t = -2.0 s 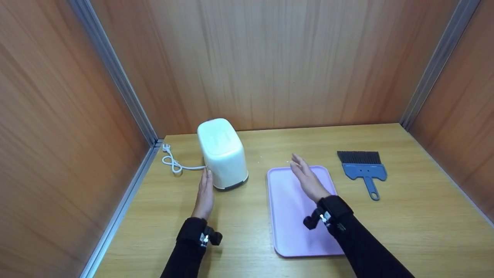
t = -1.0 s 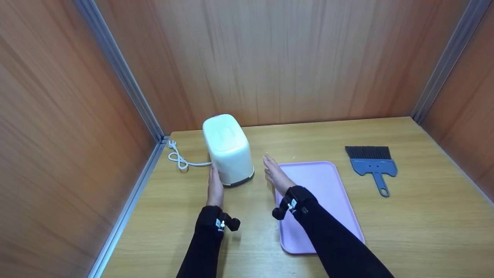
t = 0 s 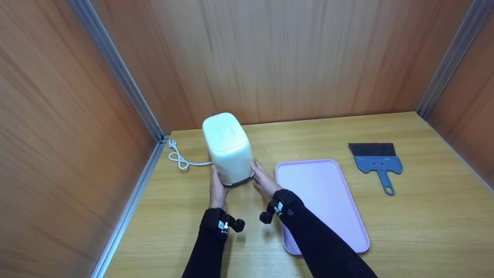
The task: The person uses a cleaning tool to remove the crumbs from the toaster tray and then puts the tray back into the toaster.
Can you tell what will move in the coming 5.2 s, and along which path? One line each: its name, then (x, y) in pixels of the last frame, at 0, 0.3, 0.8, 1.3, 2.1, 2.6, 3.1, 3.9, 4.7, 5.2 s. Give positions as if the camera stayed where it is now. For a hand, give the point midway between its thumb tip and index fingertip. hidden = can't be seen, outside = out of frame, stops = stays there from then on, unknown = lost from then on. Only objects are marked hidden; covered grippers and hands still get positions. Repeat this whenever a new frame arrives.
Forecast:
white toaster: (228, 150) (228, 150) (229, 149) (228, 149) (227, 152) (227, 155) (228, 161) (230, 167) stops
left hand: (211, 163) (211, 163) (209, 159) (210, 156) (209, 162) (207, 166) (209, 173) (211, 180) (213, 184) (216, 177)

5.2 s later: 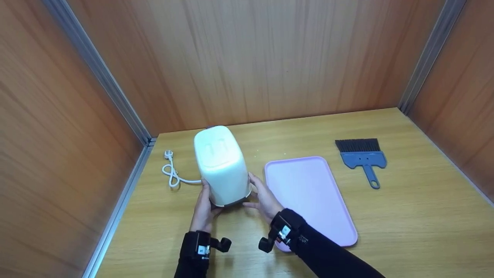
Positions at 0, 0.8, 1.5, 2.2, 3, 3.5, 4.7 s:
right hand: (245, 174) (251, 180) (236, 200) stops

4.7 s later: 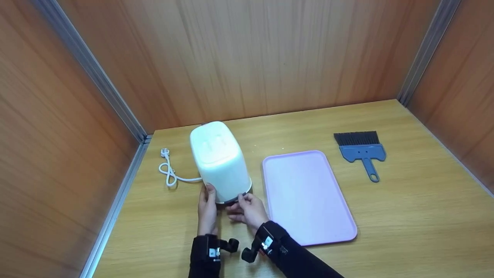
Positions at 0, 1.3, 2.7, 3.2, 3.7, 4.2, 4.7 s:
metal crumb tray: hidden (234, 201) (237, 205) (239, 208) (241, 211) (244, 214) (245, 215)
right hand: (235, 198) (235, 200) (237, 210) (240, 215) (242, 220) (248, 225) (251, 228)

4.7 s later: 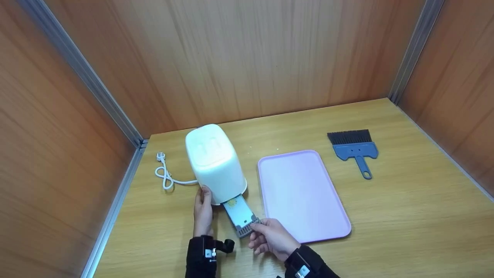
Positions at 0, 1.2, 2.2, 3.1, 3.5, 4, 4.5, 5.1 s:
metal crumb tray: (241, 215) (249, 221) (266, 210) (272, 206) (272, 205) (273, 204) (277, 195) (277, 185)
left hand: (198, 187) (198, 186) (198, 188) (202, 192) (202, 192) (199, 194) (224, 203) (263, 205)
right hand: (247, 228) (262, 239) (277, 230) (283, 227) (283, 226) (283, 224) (284, 216) (277, 206)

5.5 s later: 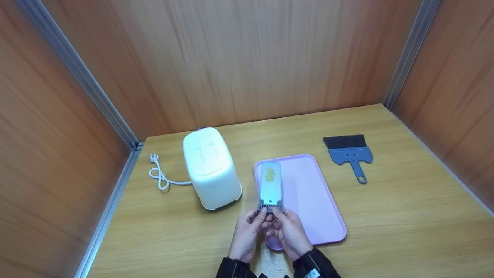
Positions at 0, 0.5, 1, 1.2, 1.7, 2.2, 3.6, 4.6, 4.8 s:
metal crumb tray: (271, 186) (270, 190) (267, 188) (265, 188) (260, 188) (262, 190) (264, 195) stops
left hand: (264, 208) (258, 209) (253, 207) (249, 203) (241, 200) stops
right hand: (268, 209) (260, 214) (258, 216) (260, 216) (282, 206) (323, 184) (360, 176) (359, 182) (359, 183)

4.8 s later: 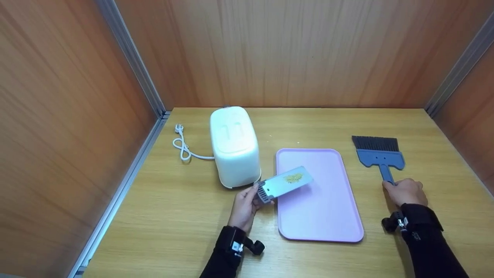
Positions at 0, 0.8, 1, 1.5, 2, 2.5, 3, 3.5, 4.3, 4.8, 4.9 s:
blue hand brush: (380, 157) (382, 156) (384, 155) (390, 156) (397, 165) (400, 166) (409, 156) (385, 155) (344, 159) (340, 159) (338, 159)
right hand: (384, 188) (397, 179) (399, 175) (412, 164) (431, 153) (430, 152) (436, 143) (424, 141) (378, 147) (374, 146) (371, 145)

